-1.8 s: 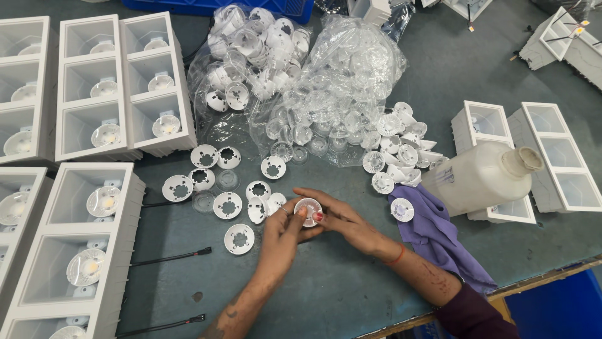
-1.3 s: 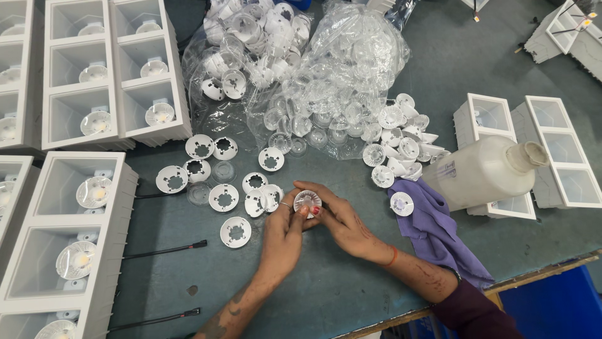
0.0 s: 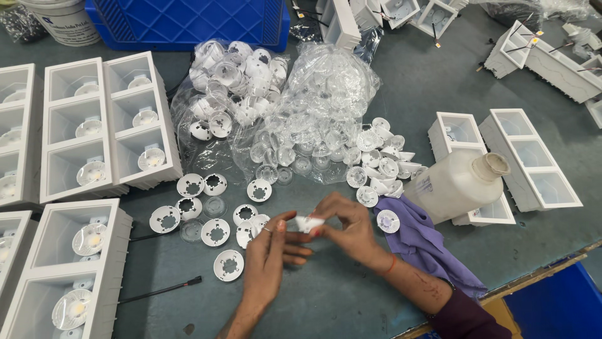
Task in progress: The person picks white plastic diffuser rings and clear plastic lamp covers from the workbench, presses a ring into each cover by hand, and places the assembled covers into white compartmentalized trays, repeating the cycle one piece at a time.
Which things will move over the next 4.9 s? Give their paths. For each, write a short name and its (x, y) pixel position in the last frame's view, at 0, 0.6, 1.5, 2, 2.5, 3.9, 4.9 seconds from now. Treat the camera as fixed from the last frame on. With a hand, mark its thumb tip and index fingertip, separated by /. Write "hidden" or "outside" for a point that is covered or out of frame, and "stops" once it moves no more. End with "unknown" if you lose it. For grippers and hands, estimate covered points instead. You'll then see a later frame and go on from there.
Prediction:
white ring with clear cover fitted: (309, 224) (363, 170) hidden hidden hidden hidden hidden
left hand: (279, 224)/(294, 216) (245, 216)/(251, 203) (257, 218)/(247, 177) (250, 216)/(251, 179) (261, 222)/(248, 178) (274, 230)/(263, 196) (261, 214)/(263, 207)
right hand: (313, 231)/(314, 222) (372, 163)/(369, 163) (365, 164)/(359, 151) (356, 172)/(347, 163) (353, 173)/(345, 166) (319, 202)/(312, 180) (315, 230)/(320, 208)

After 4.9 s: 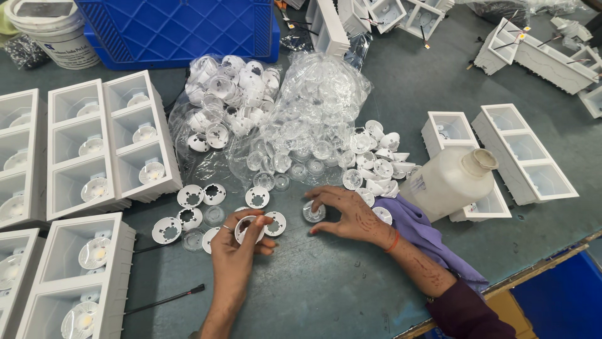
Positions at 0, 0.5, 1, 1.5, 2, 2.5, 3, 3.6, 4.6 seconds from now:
white plastic diffuser ring: (248, 229) (274, 220) (273, 219) (276, 217) (282, 221) (295, 226) (297, 230) stops
clear ribbed lamp cover: (314, 212) (319, 213) (313, 223) (314, 227) (311, 218) (310, 223) (305, 233) (304, 236) (302, 231)
left hand: (260, 220)/(262, 213) (260, 220)/(267, 201) (265, 221)/(272, 205) (267, 223)/(274, 203) (276, 228)/(280, 205) (286, 232)/(291, 211) (283, 227)/(296, 213) (285, 226)/(302, 221) (286, 225)/(298, 223)
right hand: (314, 233)/(317, 211) (316, 231)/(304, 202) (316, 244)/(297, 212) (319, 248)/(298, 213) (312, 238)/(304, 206) (309, 242)/(305, 209) (310, 251)/(299, 218) (307, 255)/(299, 221) (306, 251)/(300, 232)

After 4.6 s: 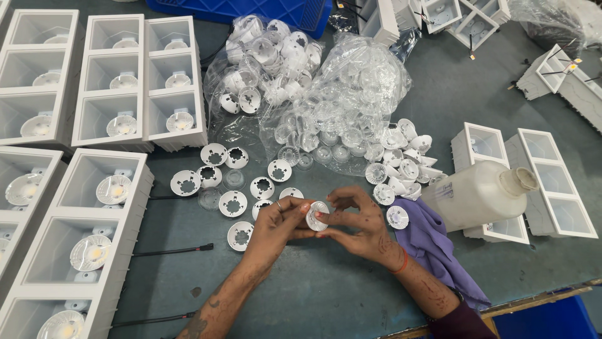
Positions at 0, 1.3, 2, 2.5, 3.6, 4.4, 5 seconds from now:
white plastic diffuser ring: (318, 216) (320, 216) (316, 214) (314, 211) (338, 183) hidden hidden
clear ribbed lamp cover: (318, 216) (320, 216) (316, 214) (314, 209) (338, 183) hidden hidden
left hand: (303, 207)/(315, 207) (310, 217)/(314, 200) (305, 213)/(307, 198) (305, 209)/(306, 201) (293, 210)/(293, 202) (279, 209)/(274, 193) (287, 222)/(286, 208)
right hand: (319, 237)/(317, 216) (327, 217)/(312, 198) (321, 215)/(310, 198) (322, 224)/(315, 212) (346, 196)/(348, 174) (330, 201)/(327, 175) (322, 188)/(317, 165)

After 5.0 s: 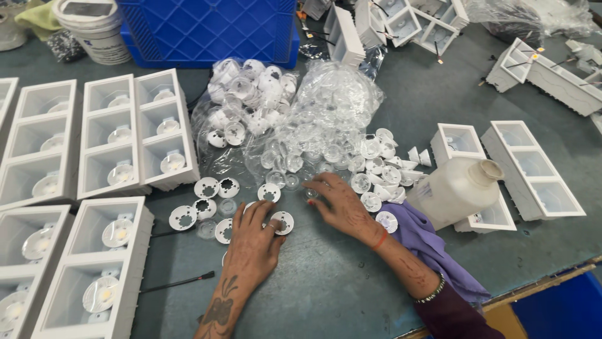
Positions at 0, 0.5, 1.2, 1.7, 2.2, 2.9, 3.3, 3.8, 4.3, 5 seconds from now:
white plastic diffuser ring: (281, 223) (286, 228) (274, 215) (287, 214) (295, 217) (295, 218) (298, 221) (300, 219) (302, 223) (301, 229)
clear ribbed lamp cover: (313, 190) (311, 206) (310, 203) (300, 215) (298, 220) (296, 218) (299, 220) (300, 219) (302, 223) (301, 229)
left hand: (282, 240)/(279, 227) (293, 241)/(285, 210) (286, 226)/(274, 200) (271, 213)/(284, 199) (279, 215)/(293, 202) (284, 219)/(293, 202) (287, 221)/(296, 205) (288, 219)/(297, 206) (294, 224)/(301, 208) (296, 226)/(300, 210)
right hand: (312, 203)/(304, 182) (311, 218)/(308, 195) (315, 216)/(312, 202) (310, 229)/(304, 216) (308, 233)/(305, 224) (317, 228)/(305, 225) (308, 237)/(307, 231) (302, 236)/(304, 219) (300, 240)/(305, 209) (305, 229)/(292, 208)

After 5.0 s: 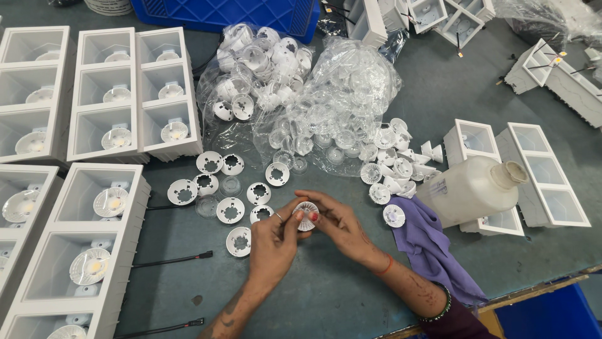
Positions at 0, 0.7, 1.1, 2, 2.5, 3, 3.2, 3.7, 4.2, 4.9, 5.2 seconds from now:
left hand: (301, 212)/(306, 197) (306, 217)/(310, 200) (293, 213)/(295, 195) (283, 225)/(281, 205) (292, 212)/(296, 195) (290, 209)/(301, 194) stops
right hand: (310, 216)/(298, 193) (318, 214)/(307, 196) (309, 220)/(306, 188) (313, 227)/(304, 199) (313, 227)/(311, 194) (311, 228)/(311, 195) stops

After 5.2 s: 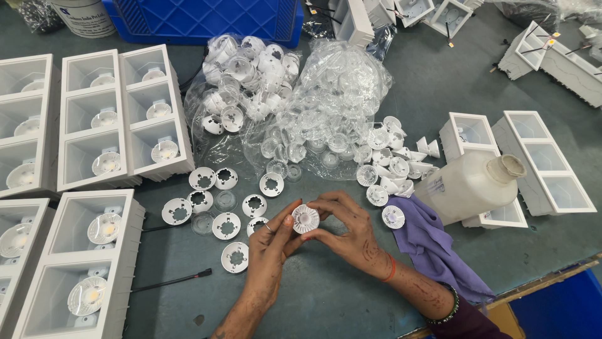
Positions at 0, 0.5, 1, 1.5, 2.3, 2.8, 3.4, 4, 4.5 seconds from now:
white plastic diffuser ring: (305, 218) (305, 221) (297, 230) (285, 232) (295, 231) (296, 226) (325, 199) (356, 184) (378, 159)
clear ribbed lamp cover: (305, 218) (305, 221) (297, 230) (285, 232) (295, 231) (296, 226) (325, 199) (356, 184) (378, 159)
left hand: (288, 217)/(300, 203) (289, 220)/(300, 206) (291, 232)/(294, 217) (275, 229)/(283, 218) (291, 233)/(292, 214) (294, 227)/(288, 204) (304, 235)/(295, 206) (304, 236)/(307, 227) (294, 231)/(297, 221)
right hand: (306, 236)/(309, 204) (304, 238)/(311, 206) (297, 248)/(309, 218) (295, 241)/(282, 219) (301, 235)/(294, 229) (300, 227)/(290, 222) (323, 202)/(316, 185) (356, 175)/(346, 171) (379, 156)/(377, 142)

